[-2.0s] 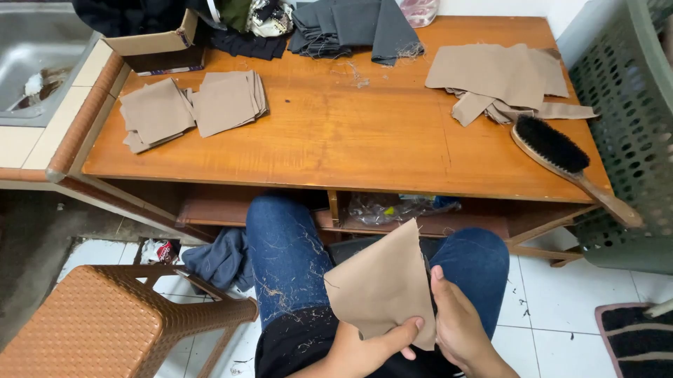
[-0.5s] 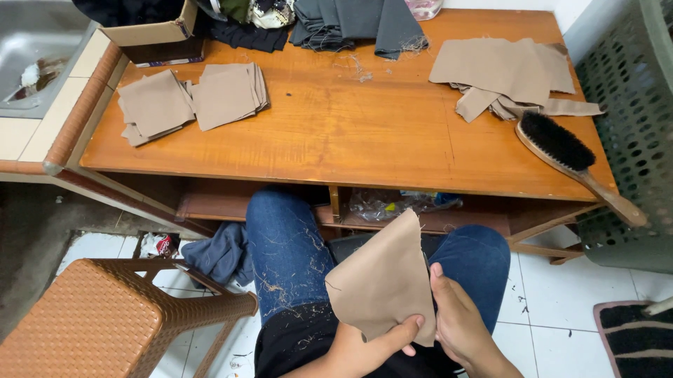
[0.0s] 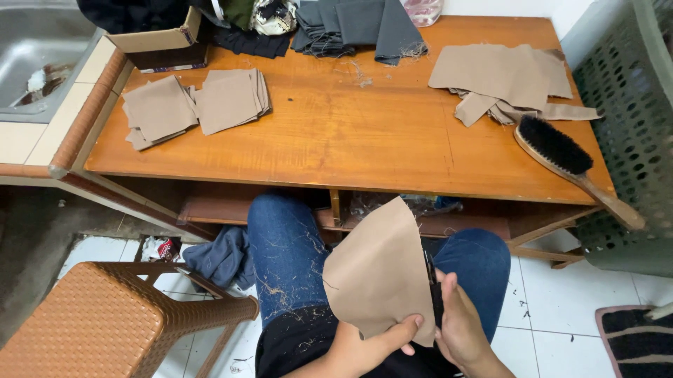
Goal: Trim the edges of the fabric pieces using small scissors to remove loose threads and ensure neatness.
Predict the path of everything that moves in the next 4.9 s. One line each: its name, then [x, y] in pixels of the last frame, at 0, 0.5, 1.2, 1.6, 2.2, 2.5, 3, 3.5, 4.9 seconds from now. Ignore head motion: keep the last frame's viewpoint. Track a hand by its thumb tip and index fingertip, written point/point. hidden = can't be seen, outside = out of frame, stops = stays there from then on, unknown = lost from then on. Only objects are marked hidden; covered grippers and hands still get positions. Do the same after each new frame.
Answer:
tan fabric piece: [383, 273] [393, 297] [375, 276] [379, 284] [378, 290] [373, 290] [378, 296] [361, 283] [359, 290]
small black thread scissors: [434, 290] [451, 284] [441, 292] [436, 291] [429, 293] [420, 301] [425, 286] [425, 293] [416, 295]
left hand: [418, 319]/[420, 321] [306, 284]/[373, 272] [355, 274]/[359, 256] [386, 279]/[381, 248] [356, 259]/[388, 264] [389, 273]/[387, 261] [362, 268]/[389, 251] [390, 286]/[379, 263] [390, 291]/[368, 258]
right hand: [453, 274]/[399, 273] [428, 293]/[420, 267] [415, 299]/[409, 271] [413, 304]/[412, 263] [409, 306]/[407, 271] [398, 312]/[391, 280] [408, 307]/[405, 286] [406, 301]/[402, 281] [420, 284]/[390, 292]

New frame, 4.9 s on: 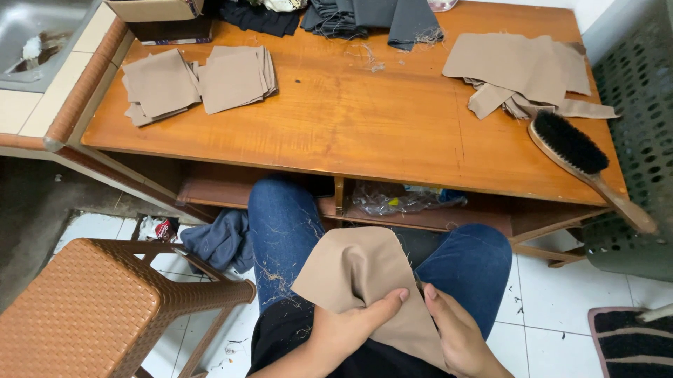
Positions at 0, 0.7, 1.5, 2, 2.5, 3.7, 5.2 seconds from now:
small black thread scissors: [423, 294] [422, 292] [423, 290] [422, 290] [454, 278] [423, 295] [420, 290]
left hand: [400, 291]/[377, 254] [402, 290]/[378, 253] [405, 292]/[382, 256] [405, 294]/[384, 260] [409, 302]/[389, 266] [405, 289]/[389, 262] [404, 291]/[385, 265]
right hand: [428, 284]/[396, 290] [428, 283]/[393, 285] [427, 283]/[395, 295] [426, 279]/[391, 297] [428, 280]/[426, 291] [428, 284]/[392, 294] [427, 282]/[393, 299]

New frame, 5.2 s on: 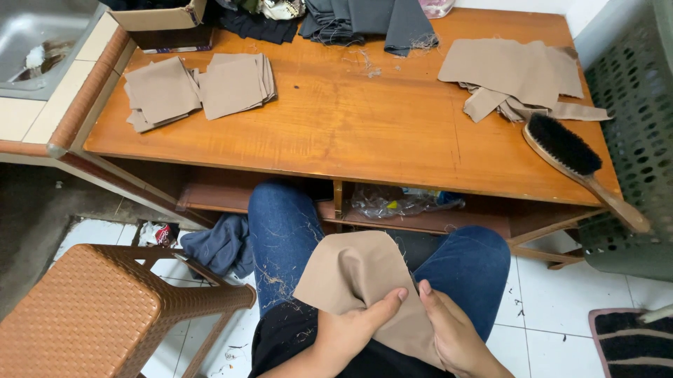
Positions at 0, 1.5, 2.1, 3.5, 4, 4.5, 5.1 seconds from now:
tan fabric piece: [367, 288] [368, 288] [368, 292] [373, 292] [375, 291] [375, 290] [375, 270]
small black thread scissors: [417, 290] [418, 291] [420, 292] [420, 289] [423, 288] [422, 285] [432, 281]
left hand: [400, 290]/[382, 265] [400, 292]/[385, 264] [402, 294]/[387, 269] [407, 299]/[391, 269] [411, 303]/[396, 276] [412, 301]/[398, 278] [369, 256]/[377, 243]
right hand: [424, 282]/[391, 300] [425, 281]/[397, 304] [426, 280]/[396, 298] [427, 277]/[384, 299] [427, 275]/[384, 294] [427, 273]/[389, 291] [406, 284]/[409, 291]

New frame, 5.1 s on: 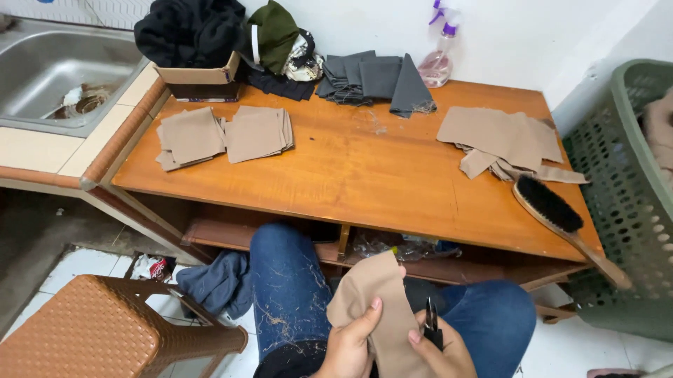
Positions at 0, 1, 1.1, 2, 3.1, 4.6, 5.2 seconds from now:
tan fabric piece: [381, 313] [383, 333] [377, 318] [364, 338] [378, 339] [380, 363] [379, 364]
small black thread scissors: [432, 325] [429, 353] [429, 356] [425, 355] [431, 372] outside outside
left hand: [378, 299]/[383, 287] [382, 318]/[389, 298] [380, 320]/[390, 298] [374, 328]/[380, 313] [402, 353]/[343, 283] [406, 370]/[337, 301] [409, 370]/[338, 297]
right hand: [408, 327]/[411, 334] [409, 356]/[409, 351] [409, 365]/[410, 363] [403, 355]/[417, 365] [433, 360]/[414, 337] [437, 365]/outside [432, 360]/outside

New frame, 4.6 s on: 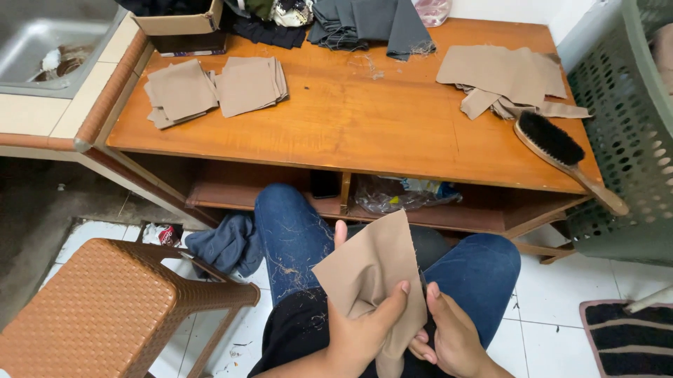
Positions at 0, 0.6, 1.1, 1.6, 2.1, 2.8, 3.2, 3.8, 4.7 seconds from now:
small black thread scissors: [426, 300] [422, 298] [425, 294] [423, 292] [420, 287] [418, 281] stops
right hand: [430, 283]/[421, 336] [426, 279]/[412, 329] [429, 279]/[416, 310] [426, 275]/[414, 310] [425, 274]/[403, 296] [423, 273]/[396, 307] [423, 273]/[401, 295] [423, 270]/[401, 295] [420, 272]/[408, 311]

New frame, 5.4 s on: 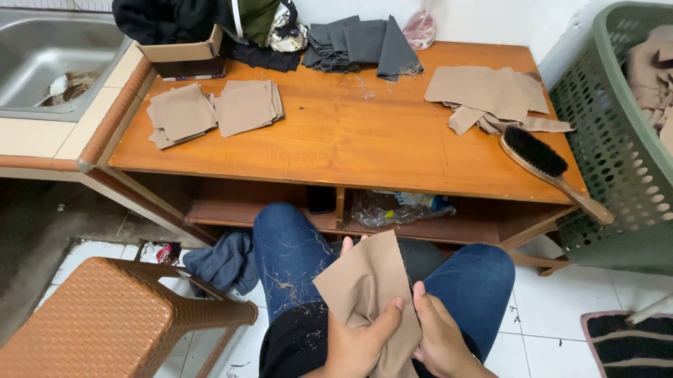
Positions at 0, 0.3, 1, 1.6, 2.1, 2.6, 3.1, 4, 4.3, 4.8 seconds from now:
left hand: [398, 299]/[343, 243] [398, 299]/[345, 246] [397, 299]/[344, 245] [393, 289]/[348, 241] [392, 293]/[351, 246] [390, 293]/[351, 247] [393, 294]/[350, 246] [398, 297]/[354, 243] stops
right hand: [417, 283]/[407, 324] [417, 284]/[410, 325] [416, 284]/[407, 323] [421, 278]/[403, 304] [422, 278]/[389, 287] [421, 275]/[389, 290] [424, 275]/[393, 280] [427, 273]/[398, 279] stops

